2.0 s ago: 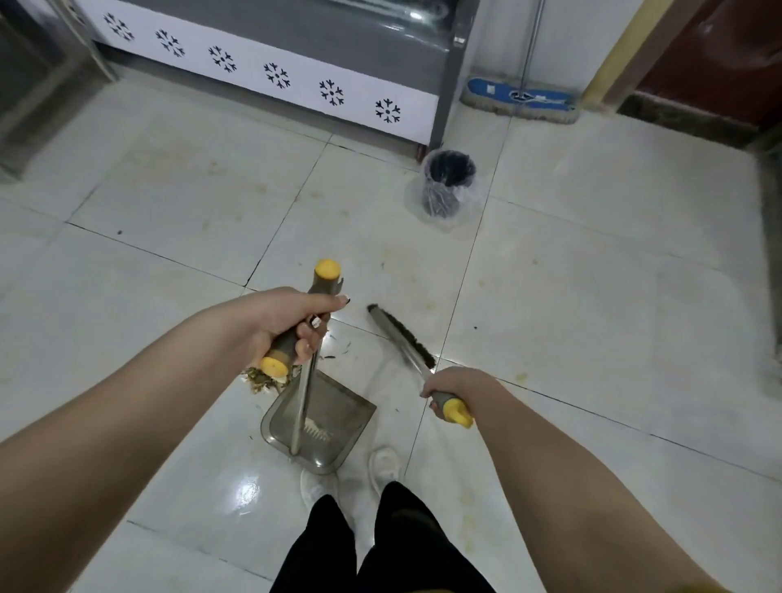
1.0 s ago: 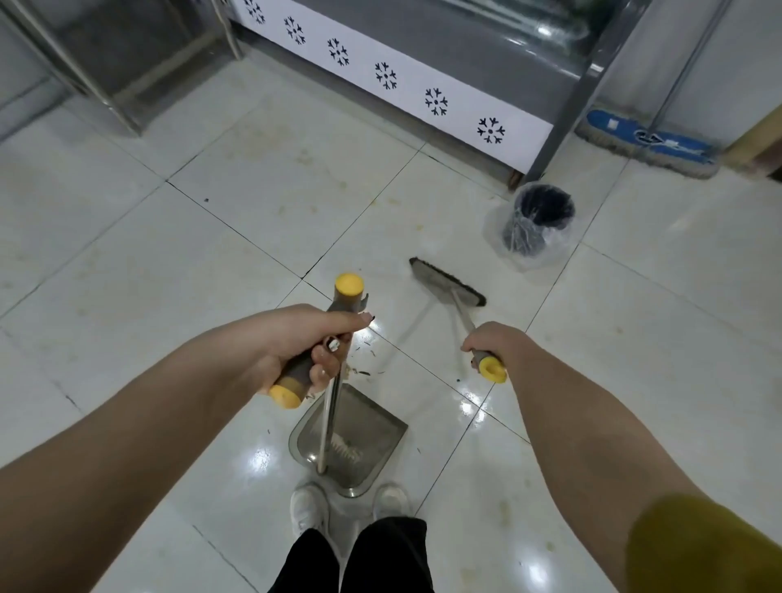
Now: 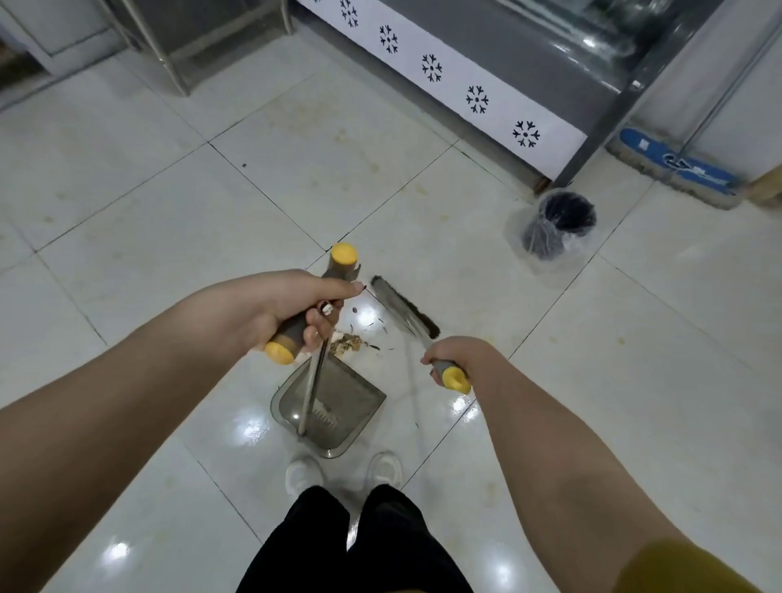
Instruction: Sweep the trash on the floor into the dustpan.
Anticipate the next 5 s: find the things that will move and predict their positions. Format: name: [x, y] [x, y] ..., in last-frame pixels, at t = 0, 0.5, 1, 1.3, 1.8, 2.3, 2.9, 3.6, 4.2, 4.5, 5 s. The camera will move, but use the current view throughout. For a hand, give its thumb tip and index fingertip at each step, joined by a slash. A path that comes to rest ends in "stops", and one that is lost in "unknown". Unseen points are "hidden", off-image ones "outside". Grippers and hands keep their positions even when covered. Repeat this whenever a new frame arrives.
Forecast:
gray long-handled dustpan: [325, 399] [197, 490] [67, 549] [27, 566] outside outside [72, 485] [67, 506] [50, 509] [43, 476] [64, 401]
gray broom with yellow tip: [413, 320] [331, 344] [273, 382] [258, 381] [196, 403] [200, 412] [218, 381] [199, 395] [221, 368] [179, 314] [221, 264]
pile of food scraps: [348, 344] [348, 344] [288, 356] [286, 356] [297, 340] [297, 340] [297, 340] [297, 340] [297, 340] [282, 339] [257, 328]
left hand: [368, 290]/[334, 303] [234, 344]/[193, 365] [117, 398]/[68, 425] [82, 407]/[30, 435] [25, 421]/outside [41, 401]/outside [102, 351]/[48, 378] [97, 375]/[48, 402] [87, 380]/[42, 408] [75, 354]/[32, 381] [92, 309]/[53, 333]
right hand: [422, 363]/[431, 362] [353, 384]/[359, 385] [277, 415]/[279, 412] [283, 393]/[286, 393] [251, 378]/[261, 392] [259, 383]/[275, 394] [280, 353]/[295, 365] [259, 355]/[281, 364] [270, 332]/[288, 335] [236, 287]/[252, 285] [264, 287]/[278, 283]

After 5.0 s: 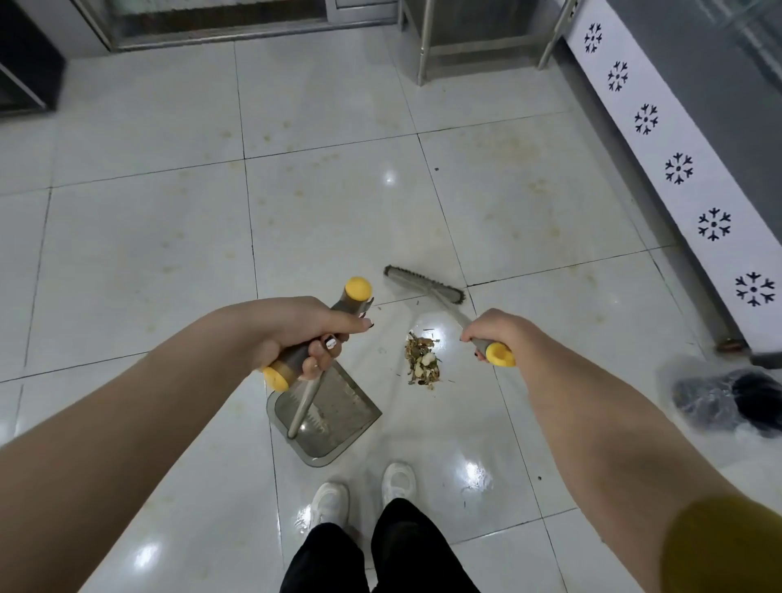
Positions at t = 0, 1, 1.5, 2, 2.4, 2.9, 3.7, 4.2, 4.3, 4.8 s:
gray long-handled dustpan: [321, 408] [339, 445] [361, 446] [362, 434] [331, 392] [332, 378] [329, 372] [309, 375] stops
gray broom with yellow tip: [435, 296] [432, 340] [450, 374] [486, 353] [476, 379] [470, 376] [394, 383] [408, 356] [415, 351] [363, 389]
pile of food scraps: [423, 361] [423, 361] [436, 385] [423, 368] [423, 368] [423, 368] [383, 373] [366, 374] [367, 373] [351, 377]
left hand: [375, 330]/[339, 338] [368, 344]/[332, 349] [382, 341]/[347, 344] [388, 335]/[353, 330] [377, 332]/[350, 330] [397, 308]/[370, 309] [390, 307]/[363, 302] [376, 307]/[352, 304] [373, 303]/[349, 301] [380, 305]/[357, 306]
right hand: [463, 341]/[475, 343] [506, 410]/[516, 404] [553, 437]/[565, 429] [521, 440]/[529, 442] [475, 465]/[487, 467] [472, 449]/[478, 465] [390, 459]/[393, 473] [443, 425]/[452, 440] [434, 417]/[442, 431] [358, 423]/[370, 431]

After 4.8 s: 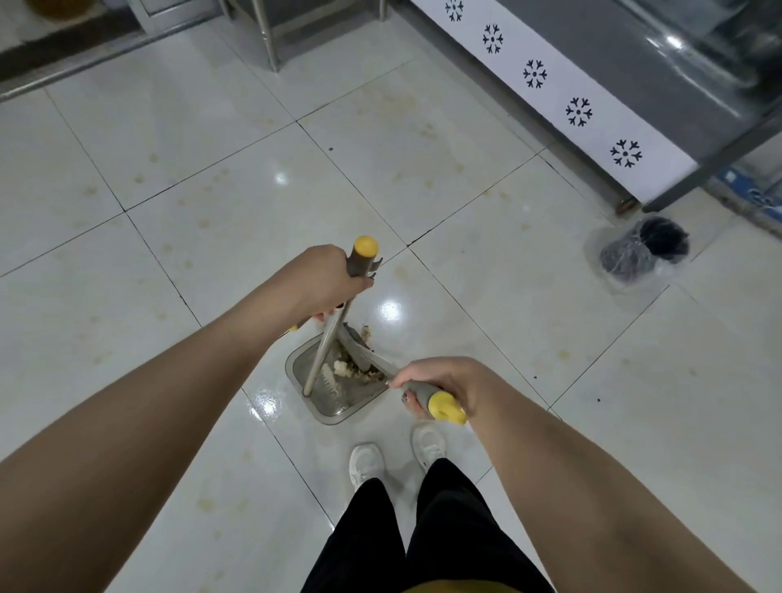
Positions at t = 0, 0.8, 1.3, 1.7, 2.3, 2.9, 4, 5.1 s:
gray long-handled dustpan: [334, 368] [327, 374] [326, 385] [321, 388] [314, 393] [307, 397] [331, 445] outside
gray broom with yellow tip: [380, 363] [397, 345] [364, 367] [389, 351] [365, 361] [349, 375] [374, 404] [417, 467]
pile of food scraps: [356, 364] [349, 367] [340, 375] [348, 371] [342, 376] [335, 379] [351, 405] [339, 479]
left hand: [369, 278]/[347, 290] [348, 287]/[327, 297] [340, 294]/[319, 309] [343, 300]/[319, 311] [330, 299]/[303, 312] [342, 299]/[315, 312] [310, 364]/[291, 372] outside
right hand: [390, 394]/[404, 395] [419, 394]/[426, 393] [409, 381]/[423, 383] [419, 390]/[428, 391] [425, 373]/[440, 382] [380, 396]/[390, 398] [409, 418]/[420, 421] [457, 514]/[464, 519]

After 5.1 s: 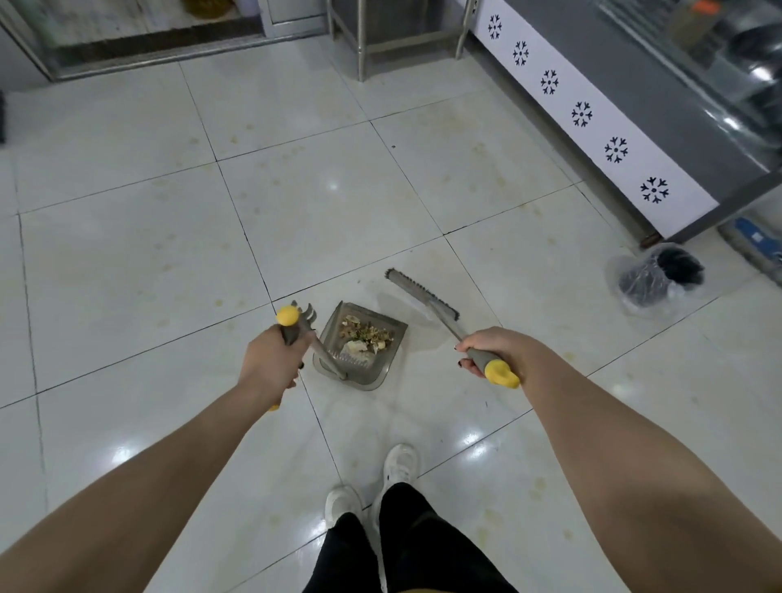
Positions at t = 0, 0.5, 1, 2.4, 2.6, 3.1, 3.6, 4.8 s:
gray long-handled dustpan: [354, 348] [327, 319] [361, 272] [374, 273] [367, 292] [369, 297] [384, 282] [367, 270]
gray broom with yellow tip: [434, 307] [419, 282] [436, 251] [406, 255] [416, 276] [435, 272] [428, 273] [432, 283]
pile of food scraps: [364, 336] [332, 304] [365, 259] [384, 269] [377, 289] [381, 296] [395, 283] [377, 273]
left hand: [311, 329]/[301, 345] [301, 357]/[295, 383] [350, 330]/[348, 356] [344, 233]/[335, 256] [338, 239]/[325, 259] [344, 234]/[328, 249] [365, 221]/[352, 232] [384, 204]/[362, 215]
right hand: [457, 349]/[462, 351] [445, 320]/[452, 320] [466, 283]/[472, 282] [451, 277]/[457, 280] [472, 299]/[481, 301] [497, 301]/[508, 309] [496, 290]/[500, 293] [440, 318]/[446, 330]

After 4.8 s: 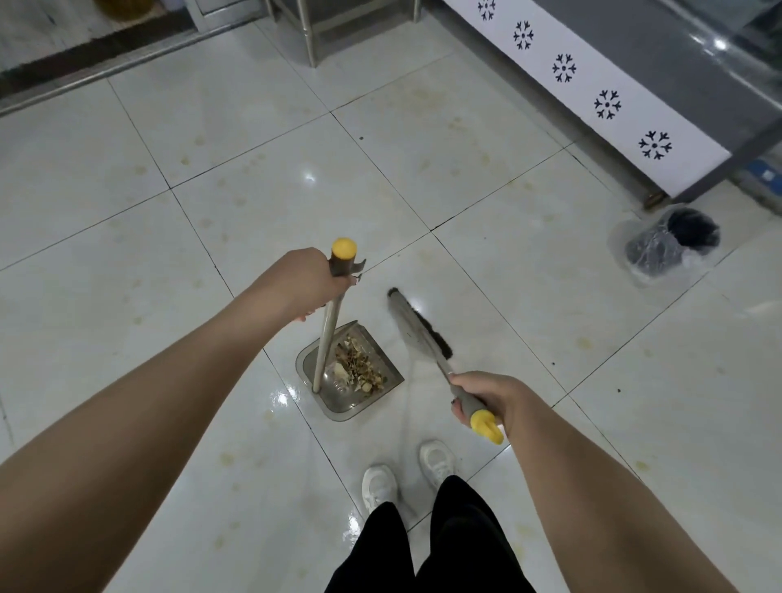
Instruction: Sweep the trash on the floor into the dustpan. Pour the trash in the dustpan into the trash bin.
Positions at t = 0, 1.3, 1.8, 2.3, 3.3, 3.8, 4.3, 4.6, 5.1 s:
gray long-handled dustpan: [345, 367] [341, 382] [333, 392] [343, 430] [763, 577] outside outside outside outside
gray broom with yellow tip: [428, 339] [417, 341] [391, 368] [456, 387] [763, 547] outside outside outside outside
pile of food scraps: [358, 368] [353, 383] [346, 392] [356, 432] outside outside outside outside outside
left hand: [352, 277]/[327, 294] [329, 299]/[305, 314] [325, 315]/[301, 334] [345, 335]/[323, 349] outside outside outside outside outside
right hand: [444, 381]/[453, 396] [459, 366]/[472, 377] [434, 376]/[445, 390] [495, 383]/[499, 389] outside outside outside outside outside

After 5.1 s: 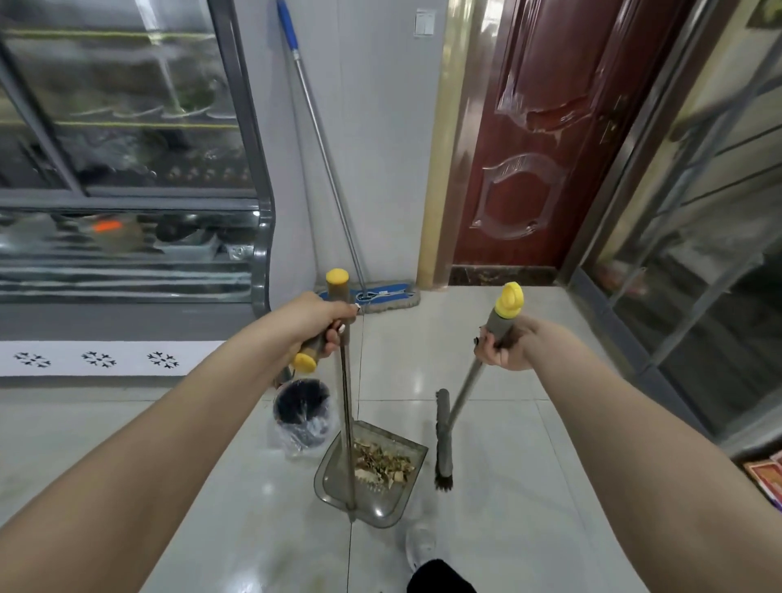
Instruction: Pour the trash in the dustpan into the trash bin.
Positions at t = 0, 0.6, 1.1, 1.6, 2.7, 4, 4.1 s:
gray long-handled dustpan: [367, 465] [410, 299] [396, 282] [396, 279] [294, 332] [252, 364] [251, 366]
gray broom with yellow tip: [450, 425] [452, 298] [441, 293] [428, 303] [362, 375] [314, 412] [312, 414]
pile of food scraps: [382, 466] [418, 298] [402, 279] [400, 274] [293, 324] [246, 358] [245, 361]
left hand: [358, 308]/[347, 319] [383, 221]/[381, 222] [360, 211]/[355, 210] [326, 213]/[324, 218] [191, 334]/[192, 347] [162, 438]/[191, 437] [160, 447]/[190, 446]
right hand: [481, 333]/[485, 333] [459, 253]/[461, 251] [446, 251]/[448, 250] [431, 267]/[435, 264] [369, 343]/[372, 343] [322, 383]/[324, 380] [320, 384]/[324, 381]

